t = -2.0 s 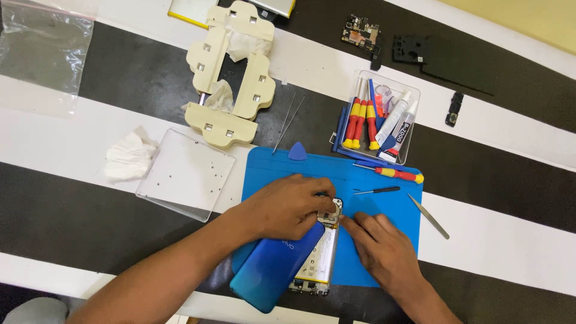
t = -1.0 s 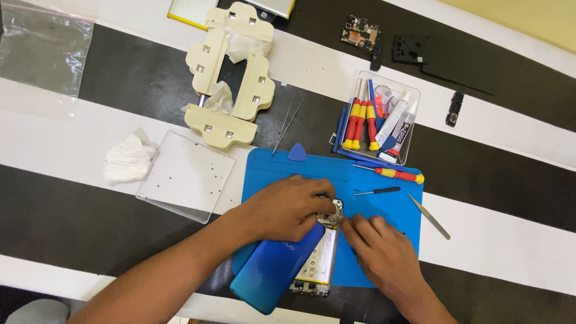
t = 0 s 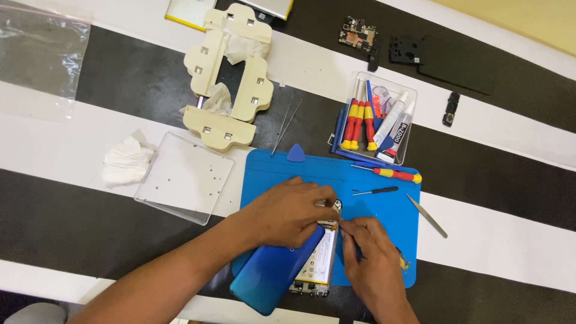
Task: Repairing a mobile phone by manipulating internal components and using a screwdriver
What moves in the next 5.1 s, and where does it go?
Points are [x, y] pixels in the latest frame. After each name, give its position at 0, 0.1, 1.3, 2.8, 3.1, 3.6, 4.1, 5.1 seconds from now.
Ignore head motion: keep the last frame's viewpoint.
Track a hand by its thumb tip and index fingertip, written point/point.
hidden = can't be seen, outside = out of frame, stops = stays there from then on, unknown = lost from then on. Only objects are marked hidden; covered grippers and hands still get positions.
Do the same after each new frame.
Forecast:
right hand: [343, 234]/[339, 220] [342, 234]/[339, 220] [341, 237]/[341, 224] [344, 236]/[342, 223] [343, 237]/[342, 223] [342, 237]/[342, 225] [346, 243]/[347, 229] [345, 242]/[345, 229]

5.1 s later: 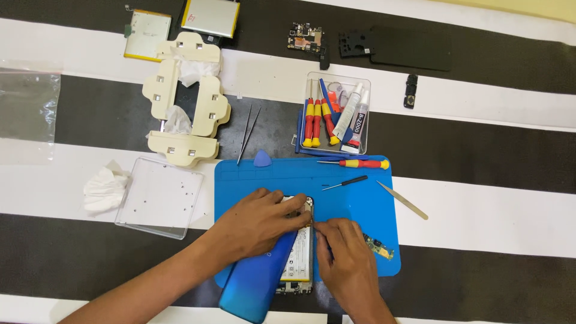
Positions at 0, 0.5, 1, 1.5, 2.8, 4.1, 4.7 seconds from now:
small black screwdriver: [347, 182] [347, 182] [346, 183] [340, 209] [332, 211] stops
left hand: [280, 221]/[306, 217] [286, 220]/[307, 216] [286, 215]/[310, 216] [287, 217]/[308, 216] stops
right hand: [317, 237]/[316, 224] [316, 237]/[315, 224] [357, 187]/[350, 175] [348, 215]/[336, 208] [333, 214]/[324, 210] stops

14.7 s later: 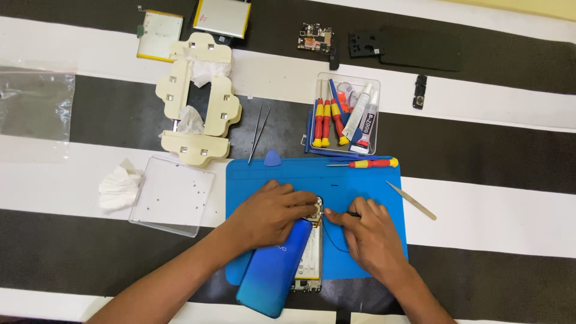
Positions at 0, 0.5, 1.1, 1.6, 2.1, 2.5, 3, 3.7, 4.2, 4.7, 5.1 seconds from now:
small black screwdriver: [342, 213] [340, 214] [341, 212] [340, 214] [343, 211] [363, 213] stops
small green circuit board with black wire: hidden hidden hidden hidden hidden [376, 249] [386, 256] [356, 275] [333, 289] [327, 293] [319, 297]
left hand: [297, 216]/[317, 210] [298, 216]/[316, 210] [297, 214]/[316, 210] [299, 216]/[316, 211] [299, 216]/[317, 213] [290, 214]/[312, 205] [263, 279]/[279, 256] [294, 307]/[264, 257] [292, 307]/[254, 254] [287, 308]/[253, 255] [263, 306]/[259, 267]
right hand: [341, 224]/[328, 212] [340, 223]/[327, 213] [343, 224]/[329, 211] [340, 226]/[328, 215] [347, 220]/[334, 210] [372, 227]/[368, 208] [388, 271]/[394, 255] [359, 293]/[361, 268] [340, 304]/[338, 280] [331, 308]/[341, 263] [330, 305]/[329, 273]

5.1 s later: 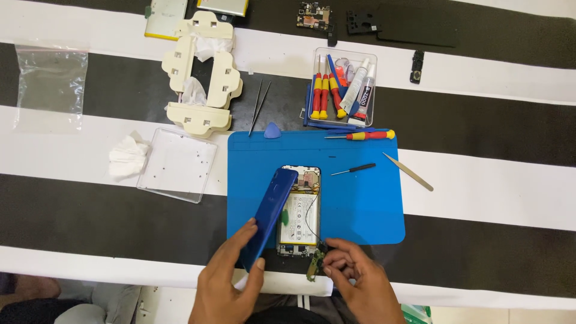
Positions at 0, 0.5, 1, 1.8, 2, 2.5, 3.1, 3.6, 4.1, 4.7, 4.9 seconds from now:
blue phone back cover: [269, 217] [274, 212] [276, 208] [302, 209] [312, 206] [337, 210] [343, 205] stops
small green circuit board with black wire: [316, 262] [311, 264] [306, 264] [286, 260] [286, 260] [286, 260] [297, 258] [296, 253] stops
left hand: [260, 260]/[256, 225] [270, 259]/[265, 230] [272, 255]/[242, 213] [317, 259]/[285, 231] [328, 266]/[301, 239] [334, 277]/[338, 239] [291, 280]/[284, 241] [280, 264]/[281, 249] [277, 260]/[279, 246] stops
right hand: [326, 269]/[326, 241] [321, 263]/[318, 247] [319, 267]/[315, 249] [328, 252]/[330, 227] [331, 245]/[337, 212] [350, 241]/[347, 233] [356, 235]/[365, 216] [317, 266]/[316, 248] [313, 265]/[314, 248] [310, 263]/[312, 251] [311, 261]/[312, 253]

